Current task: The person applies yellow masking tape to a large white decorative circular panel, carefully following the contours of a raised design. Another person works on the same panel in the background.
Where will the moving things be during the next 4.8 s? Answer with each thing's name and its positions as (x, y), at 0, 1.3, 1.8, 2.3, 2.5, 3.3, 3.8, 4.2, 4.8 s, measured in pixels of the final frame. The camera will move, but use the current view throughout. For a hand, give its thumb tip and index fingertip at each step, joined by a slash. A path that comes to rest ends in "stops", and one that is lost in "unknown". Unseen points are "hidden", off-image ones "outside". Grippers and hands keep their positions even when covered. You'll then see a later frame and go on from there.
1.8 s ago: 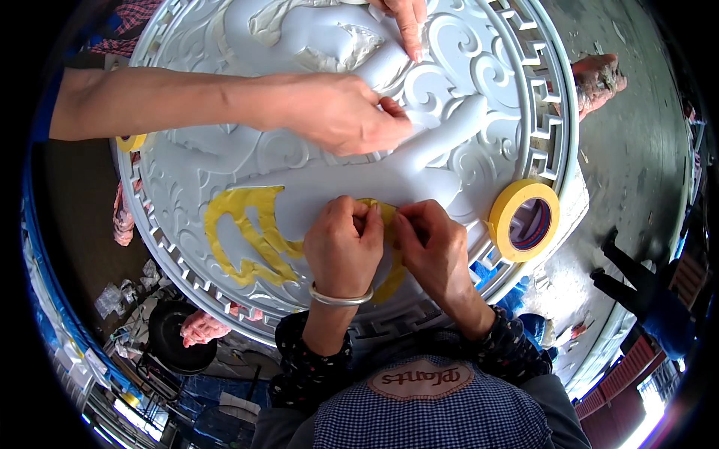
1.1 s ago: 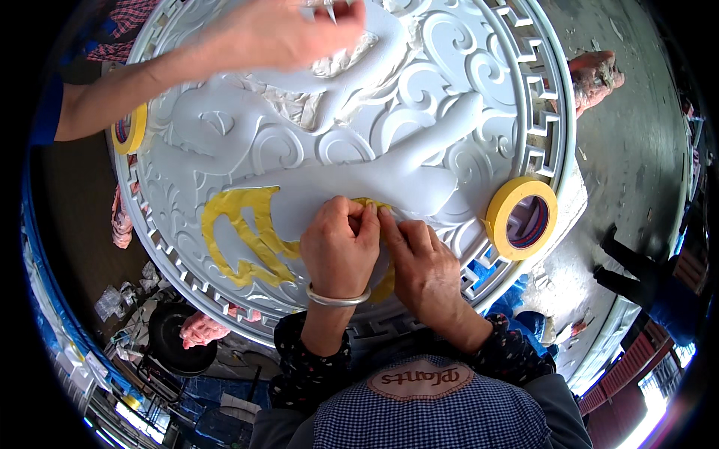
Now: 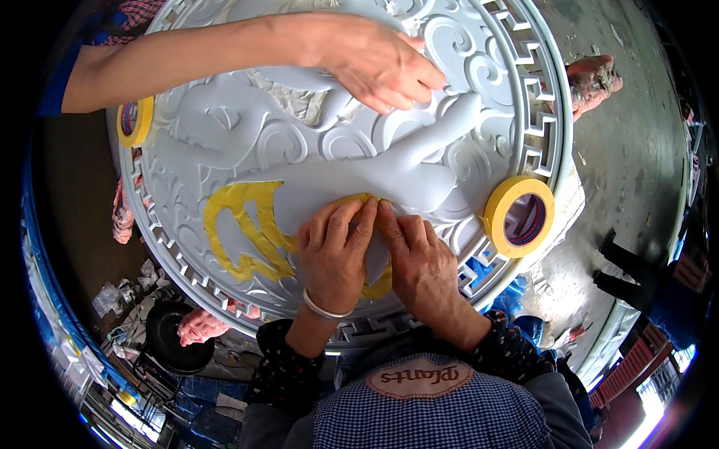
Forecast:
yellow masking tape roll: (519, 218) (519, 218) (519, 218) (506, 247) (505, 273) (491, 291) (489, 277) (509, 261) (518, 216)
short piece of yellow tape: hidden hidden hidden hidden hidden (452, 309) (439, 303) (384, 269) (399, 267)
left hand: (364, 232)/(374, 202) (367, 236)/(374, 203) (358, 244)/(377, 210) (470, 277)/(478, 256) (464, 299)/(466, 300) (456, 311)/(456, 301) (448, 307)/(444, 302) (392, 260)/(391, 254) (408, 274)/(400, 259)
right hand: (397, 254)/(387, 202) (416, 258)/(385, 212) (466, 278)/(458, 248) (478, 287)/(494, 278) (479, 308)/(497, 295) (470, 310)/(475, 304) (463, 311)/(460, 305) (477, 307)/(473, 305) (482, 259)/(497, 224)

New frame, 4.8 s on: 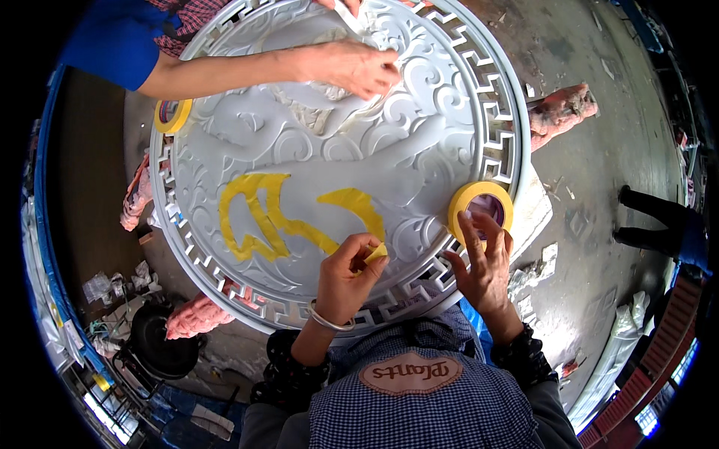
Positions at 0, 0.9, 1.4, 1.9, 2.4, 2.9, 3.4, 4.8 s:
short piece of yellow tape: (377, 251) (380, 228) (377, 207) stops
left hand: (385, 258)/(379, 244) (369, 225)/(359, 213) (370, 212)/(360, 203) (374, 209)/(362, 205) stops
right hand: (451, 253)/(458, 214) (393, 234)/(392, 233) (388, 226)/(387, 219) (390, 219)/(387, 218) (388, 217)/(386, 218) (389, 216)/(386, 218) (388, 217)/(385, 219) (393, 246)/(386, 206)

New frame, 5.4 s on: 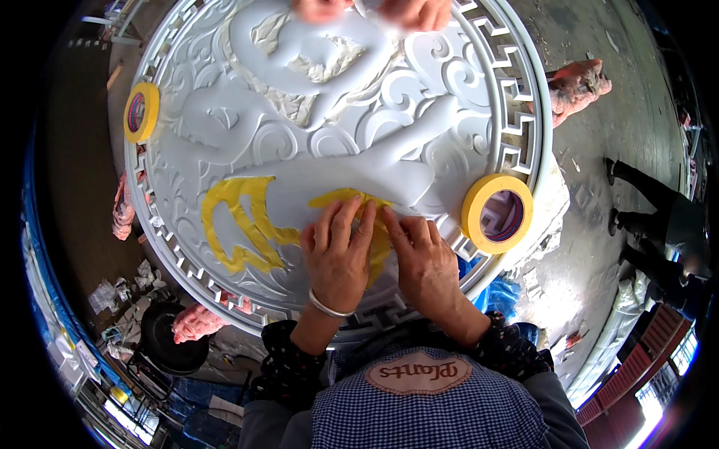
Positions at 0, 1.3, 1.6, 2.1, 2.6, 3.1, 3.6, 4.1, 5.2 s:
yellow masking tape roll: (498, 214) (479, 263) (492, 285) (480, 290) (486, 281) (502, 216) (505, 223) stops
short piece of yellow tape: hidden hidden (452, 317) (438, 314) (391, 294) (385, 259) (402, 281) (397, 287) (396, 214)
left hand: (363, 232)/(369, 204) (451, 306)/(449, 286) (442, 317)/(439, 318) (442, 315)/(444, 303) (410, 283)/(404, 279) (396, 262)/(390, 251) (414, 284)/(407, 264) (409, 291)/(406, 266) (387, 212)/(374, 201)
right hand: (403, 255)/(390, 208) (454, 307)/(470, 291) (462, 308)/(486, 280) (454, 316)/(458, 308) (457, 311)/(452, 306) (474, 247)/(465, 220) (429, 278)/(435, 252) (411, 276)/(410, 271) (408, 216)/(417, 215)

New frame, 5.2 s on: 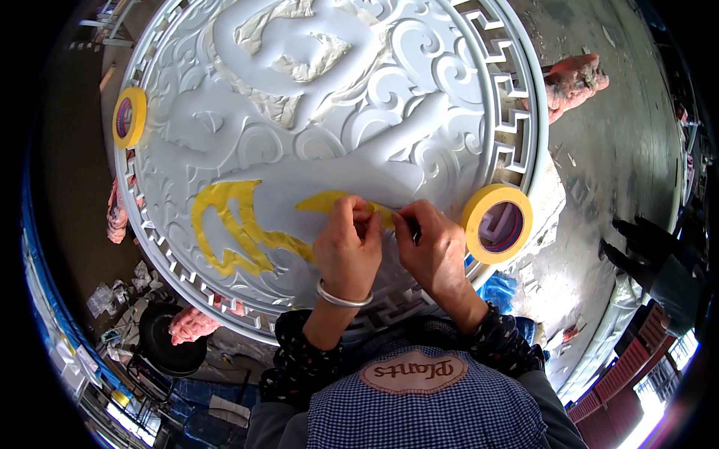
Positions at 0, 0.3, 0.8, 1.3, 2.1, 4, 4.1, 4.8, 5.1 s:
yellow masking tape roll: (498, 224) (498, 224) (498, 224) (498, 224) (498, 224) (458, 380) (455, 382) (529, 316) (549, 288)
left hand: (376, 214)/(362, 203) (376, 213)/(361, 204) (377, 212)/(360, 204) (377, 211)/(362, 204) (369, 210)/(361, 204) (404, 403)/(405, 396) (402, 403)/(404, 397) (487, 343)/(488, 341) (497, 322)/(488, 319)
right hand: (397, 218)/(407, 216) (397, 216)/(408, 216) (396, 216)/(409, 215) (396, 215)/(408, 216) (404, 243)/(398, 212) (414, 386)/(420, 377) (413, 389)/(419, 379) (503, 342)/(500, 338) (527, 328)/(526, 327)

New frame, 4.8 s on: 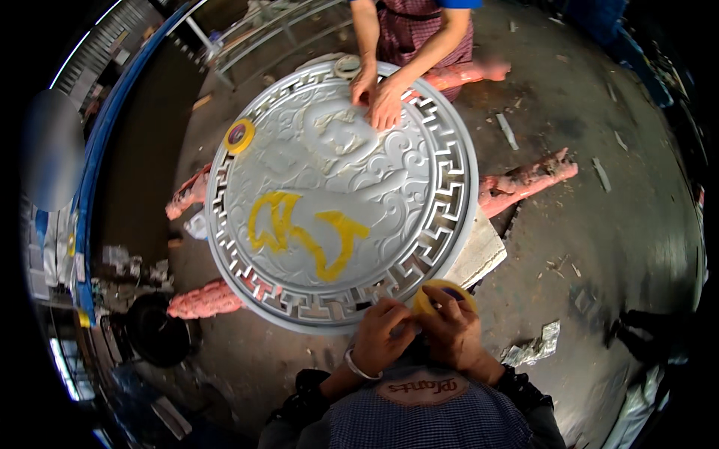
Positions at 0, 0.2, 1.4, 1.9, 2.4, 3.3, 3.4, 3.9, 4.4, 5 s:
yellow masking tape roll: (445, 303) (460, 280) (439, 195) stops
short piece of yellow tape: hidden (410, 316) (388, 264) (386, 252) (379, 236) stops
left hand: (410, 322)/(409, 317) (423, 312)/(415, 308) (395, 273)/(379, 249) (386, 260)/(385, 258) (374, 242)/(369, 240) (373, 240)/(368, 238) (373, 240)/(367, 238) (373, 240)/(367, 240) (372, 238)/(365, 239) (392, 262)/(378, 238)
right hand: (425, 329)/(418, 313) (448, 321)/(440, 308) (402, 262)/(396, 247) (395, 252)/(392, 248) (391, 239)/(393, 226) (386, 236)/(386, 224) (386, 237)/(386, 224) (389, 238)/(385, 223) (407, 257)/(384, 234) (441, 225)/(434, 202)

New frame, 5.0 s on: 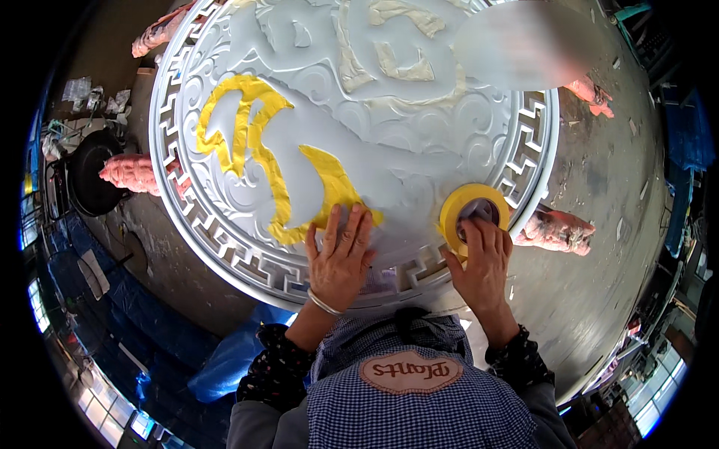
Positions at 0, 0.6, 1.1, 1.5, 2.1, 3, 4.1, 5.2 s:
yellow masking tape roll: (474, 219) (467, 259) (471, 280) (469, 271) (467, 224) (487, 194) stops
short piece of yellow tape: hidden hidden (446, 310) (444, 304) (430, 282) (426, 260) (403, 243) (385, 218)
left hand: (368, 249)/(368, 215) (443, 293)/(441, 285) (443, 310)/(437, 309) (447, 306)/(442, 304) (440, 275)/(440, 272) (432, 263)/(421, 251) (407, 245)/(390, 233) (374, 218)/(359, 214)
right hand: (451, 248)/(463, 221) (459, 300)/(462, 280) (463, 308)/(458, 300) (460, 304)/(452, 297) (460, 275)/(442, 263) (445, 249)/(442, 227) (409, 235)/(415, 236) (399, 222)/(398, 220)

